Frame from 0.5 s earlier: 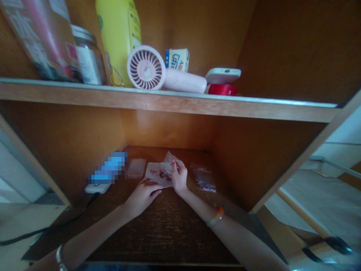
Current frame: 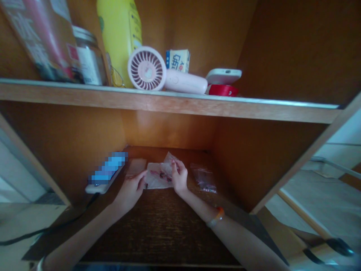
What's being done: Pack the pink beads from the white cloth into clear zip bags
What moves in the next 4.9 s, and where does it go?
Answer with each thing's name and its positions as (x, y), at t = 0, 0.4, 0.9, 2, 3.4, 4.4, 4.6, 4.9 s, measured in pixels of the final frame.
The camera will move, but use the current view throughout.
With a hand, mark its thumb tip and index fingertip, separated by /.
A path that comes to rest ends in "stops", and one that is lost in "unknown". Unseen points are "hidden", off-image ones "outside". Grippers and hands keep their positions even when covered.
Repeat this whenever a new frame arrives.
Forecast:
clear zip bag: (169, 164) (170, 164) (170, 164) (169, 164) (157, 155) stops
left hand: (145, 178)/(150, 172) (142, 190)/(149, 179) (144, 187)/(150, 182) (146, 183)/(151, 177) (153, 165)/(151, 165) (153, 166)/(153, 166) (155, 167)/(155, 166) (154, 168)/(155, 169)
right hand: (174, 161)/(170, 160) (174, 161)/(170, 160) (174, 161)/(170, 161) (174, 161)/(170, 161) (167, 165)/(165, 167) (163, 167)/(162, 168) stops

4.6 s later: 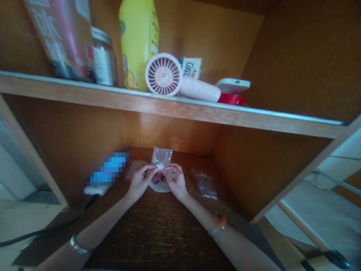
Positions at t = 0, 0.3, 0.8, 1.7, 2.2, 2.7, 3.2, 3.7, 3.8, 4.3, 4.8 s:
clear zip bag: (161, 159) (160, 159) (160, 160) (156, 160) (159, 163) (159, 162) (160, 160) (153, 172) (152, 173) (155, 164) (150, 169)
left hand: (157, 170)/(157, 169) (156, 171)/(156, 172) (159, 173)/(160, 174) (158, 173)/(158, 172) (157, 173)/(158, 174) (157, 171)/(159, 170) (158, 170)/(158, 170) (150, 164)/(149, 166) (149, 163)/(148, 166) (150, 164)/(146, 163) (141, 166)/(141, 161)
right hand: (165, 171)/(163, 172) (165, 171)/(163, 172) (163, 173)/(161, 172) (163, 172)/(161, 173) (162, 172)/(160, 175) (163, 171)/(160, 173) (164, 171)/(161, 175) (162, 178)/(162, 183) (162, 178)/(162, 185) (163, 173)/(161, 179) (163, 172)/(161, 167)

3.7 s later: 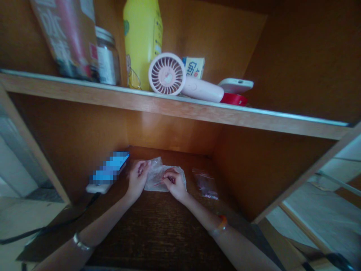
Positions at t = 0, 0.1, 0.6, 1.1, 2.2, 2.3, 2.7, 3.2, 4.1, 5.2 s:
clear zip bag: (155, 172) (154, 172) (156, 164) (152, 168) (139, 170) (139, 169) stops
clear zip bag: (205, 184) (205, 184) (205, 184) (205, 184) (205, 184) (205, 184) (205, 184) (205, 184) (208, 194) (163, 199)
left hand: (152, 163)/(150, 165) (150, 163)/(149, 165) (151, 164)/(148, 162) (142, 165)/(142, 161) (127, 170)/(128, 165) (127, 170)/(128, 165) (132, 170)/(132, 165) (150, 173)/(150, 168) (159, 175)/(160, 175) (164, 182)/(164, 185)
right hand: (164, 177)/(163, 183) (163, 178)/(163, 184) (164, 172)/(163, 178) (164, 171)/(162, 166) (151, 171)/(148, 167) (150, 170)/(148, 167) (150, 168)/(147, 167) (160, 170)/(157, 167) (208, 186)/(206, 186) (167, 181)/(166, 183)

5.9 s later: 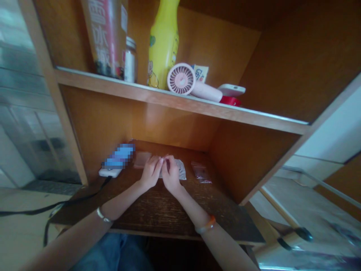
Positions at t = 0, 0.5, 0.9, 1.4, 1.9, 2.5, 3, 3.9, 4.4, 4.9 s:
clear zip bag: (162, 170) (167, 169) (167, 167) (166, 165) (166, 162) (168, 160) (169, 162) (171, 158) stops
left hand: (161, 160)/(165, 164) (167, 165)/(171, 161) (165, 163)/(168, 160) (164, 163)/(165, 159) (159, 161)/(164, 161) (164, 164)/(168, 152) (167, 164)/(169, 163) (169, 170)/(170, 159) stops
right hand: (164, 161)/(162, 161) (172, 160)/(167, 164) (168, 161)/(165, 164) (168, 163)/(165, 165) (167, 164)/(164, 166) (170, 159)/(169, 159) (174, 153)/(176, 153) (166, 163)/(175, 147) (171, 159)/(169, 158) (170, 159)/(169, 158)

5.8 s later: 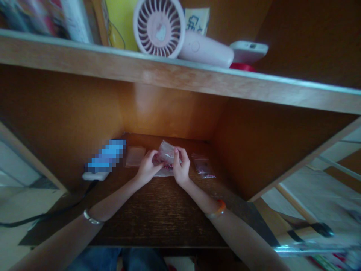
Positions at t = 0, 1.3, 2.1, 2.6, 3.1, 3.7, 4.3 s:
clear zip bag: (166, 152) (165, 142) (163, 141) (163, 142) (165, 143) (162, 143) (161, 145)
left hand: (166, 162)/(161, 156) (158, 151)/(157, 154) (157, 151)/(156, 153) (160, 154)/(160, 157) (162, 156)/(161, 158) stops
right hand: (177, 151)/(173, 150) (171, 153)/(169, 154) (169, 155)/(167, 155) (169, 155)/(167, 156) (167, 156)/(164, 158) stops

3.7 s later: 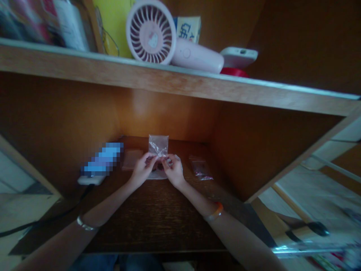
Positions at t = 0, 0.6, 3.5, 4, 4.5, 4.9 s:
clear zip bag: (159, 146) (157, 147) (135, 154) (135, 154) (132, 157) (132, 157)
left hand: (158, 158)/(158, 159) (159, 159)/(158, 159) (144, 155)/(139, 156) (145, 156)/(140, 157) (148, 158)/(144, 157) (157, 164)/(155, 161)

